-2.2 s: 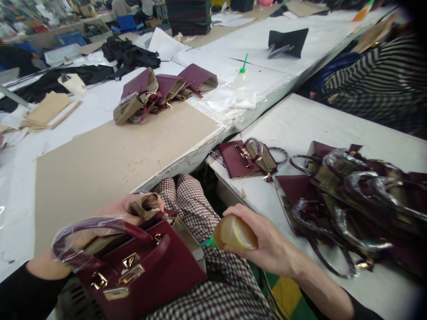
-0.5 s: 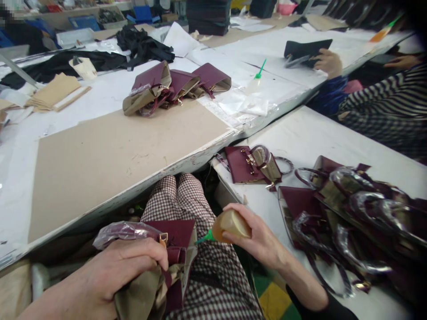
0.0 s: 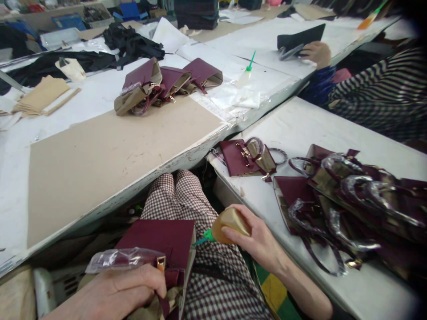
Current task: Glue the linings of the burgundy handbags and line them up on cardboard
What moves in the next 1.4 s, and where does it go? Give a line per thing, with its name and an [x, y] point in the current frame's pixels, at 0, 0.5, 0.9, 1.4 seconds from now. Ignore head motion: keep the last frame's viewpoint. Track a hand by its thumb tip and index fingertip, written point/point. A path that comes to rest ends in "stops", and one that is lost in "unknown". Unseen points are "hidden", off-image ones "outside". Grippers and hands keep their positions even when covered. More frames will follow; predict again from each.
amber glue bottle with green nozzle: [228, 227] [229, 235] [229, 235] [235, 258]
burgundy handbag with olive lining: [155, 260] [154, 265] [153, 265] [154, 268]
right hand: [224, 227]/[226, 213] [225, 231]/[224, 224] [226, 230]/[226, 224] [231, 249]/[225, 246]

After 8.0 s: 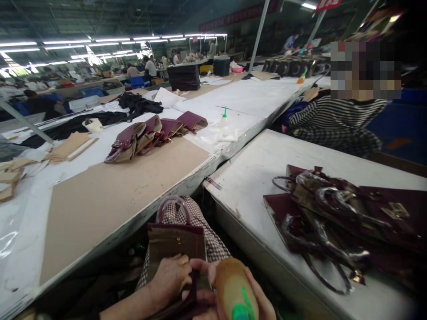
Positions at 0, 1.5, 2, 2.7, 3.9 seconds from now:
amber glue bottle with green nozzle: [235, 290] [245, 251] [236, 233] [235, 244] [236, 247]
burgundy handbag with olive lining: [176, 262] [179, 258] [176, 249] [178, 258] [175, 259]
left hand: [188, 279]/[187, 277] [173, 250]/[187, 241] [182, 242]/[194, 244] [167, 237]/[173, 239] [179, 243]/[181, 242]
right hand: [243, 265]/[214, 278] [250, 232]/[228, 234] [240, 216]/[222, 222] [236, 226]/[223, 232] [239, 227]/[221, 231]

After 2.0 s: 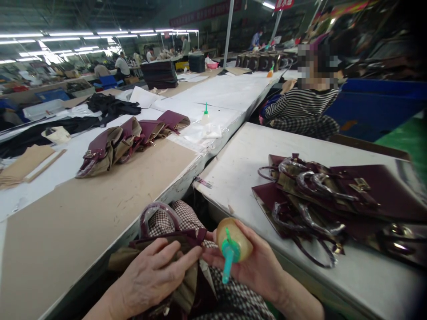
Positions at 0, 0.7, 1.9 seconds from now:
amber glue bottle with green nozzle: [234, 242] [233, 250] [236, 259]
burgundy handbag with olive lining: [170, 276] [174, 285] [170, 288]
left hand: [176, 262]/[190, 261] [158, 261]/[166, 263] [173, 263]/[175, 262]
right hand: [235, 221]/[217, 232] [232, 231]/[220, 239] [236, 235]/[217, 243]

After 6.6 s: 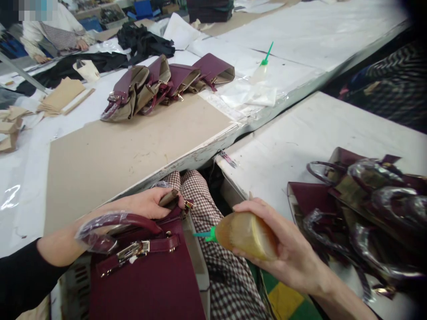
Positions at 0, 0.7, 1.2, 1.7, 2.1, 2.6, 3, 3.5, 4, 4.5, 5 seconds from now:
amber glue bottle with green nozzle: [244, 236] [250, 271] [265, 237] [237, 224] [226, 224] [232, 232] [222, 241] [224, 247] [228, 267] [227, 275] [224, 284]
burgundy handbag with olive lining: [147, 267] [144, 282] [134, 263] [153, 243] [148, 250] [144, 259] [135, 269] [135, 271] [137, 274] [136, 277] [135, 271]
left hand: [177, 219]/[181, 209] [178, 224]/[179, 214] [150, 227]/[160, 219] [153, 255]/[167, 247] [153, 261]/[166, 258] [142, 271]/[162, 273] [126, 299]/[158, 305] outside/[152, 310] [125, 305]/[148, 301] [133, 313]/[149, 302] [130, 290]/[142, 292]
right hand: [236, 248]/[236, 213] [242, 286]/[234, 245] [263, 237]/[257, 214] [231, 226]/[238, 206] [218, 228]/[222, 209] [227, 234]/[230, 214] [217, 243]/[219, 225] [220, 241]/[222, 234] [227, 259]/[224, 252] [223, 270]/[221, 258] [224, 275]/[218, 267]

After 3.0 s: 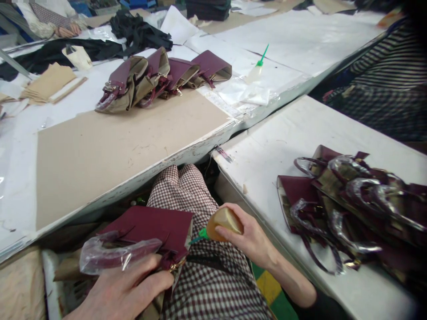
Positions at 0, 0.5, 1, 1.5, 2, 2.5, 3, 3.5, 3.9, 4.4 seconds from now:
amber glue bottle with green nozzle: [223, 225] [224, 230] [230, 245] [229, 252] [227, 259] [227, 263] [288, 237] outside [275, 296] [269, 263]
burgundy handbag with olive lining: [145, 249] [145, 251] [144, 256] [145, 258] [144, 252] [143, 250] [134, 243] [159, 245] [173, 288] [185, 252]
left hand: [139, 274]/[169, 279] [150, 305]/[162, 285] [134, 284]/[156, 280] [144, 288]/[158, 280] [139, 269]/[153, 269] [134, 269]/[149, 266] [103, 204]/[96, 192] [116, 236]/[120, 222] [112, 269]/[117, 232] [178, 287]/[203, 251]
right hand: [218, 227]/[219, 211] [222, 224]/[222, 219] [229, 237]/[225, 234] [227, 247]/[223, 239] [228, 251]/[220, 246] [229, 250]/[217, 250] [293, 232]/[262, 223] [328, 298]/[271, 293] [288, 277]/[263, 271] [280, 248]/[247, 244]

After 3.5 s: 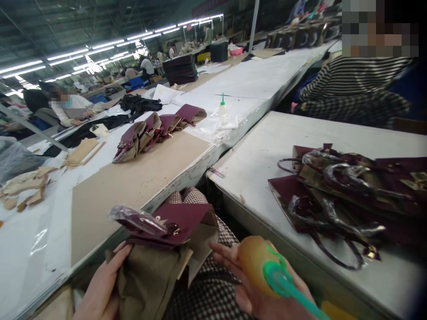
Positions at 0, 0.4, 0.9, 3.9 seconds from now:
amber glue bottle with green nozzle: [262, 265] [235, 252] [233, 235] hidden
burgundy handbag with olive lining: [167, 253] [174, 267] [181, 242] hidden
left hand: [134, 245]/[136, 238] [133, 263]/[135, 246] [182, 278]/[195, 243] unknown
right hand: [266, 245]/[234, 252] [242, 239]/[226, 238] [238, 223]/[220, 227] unknown

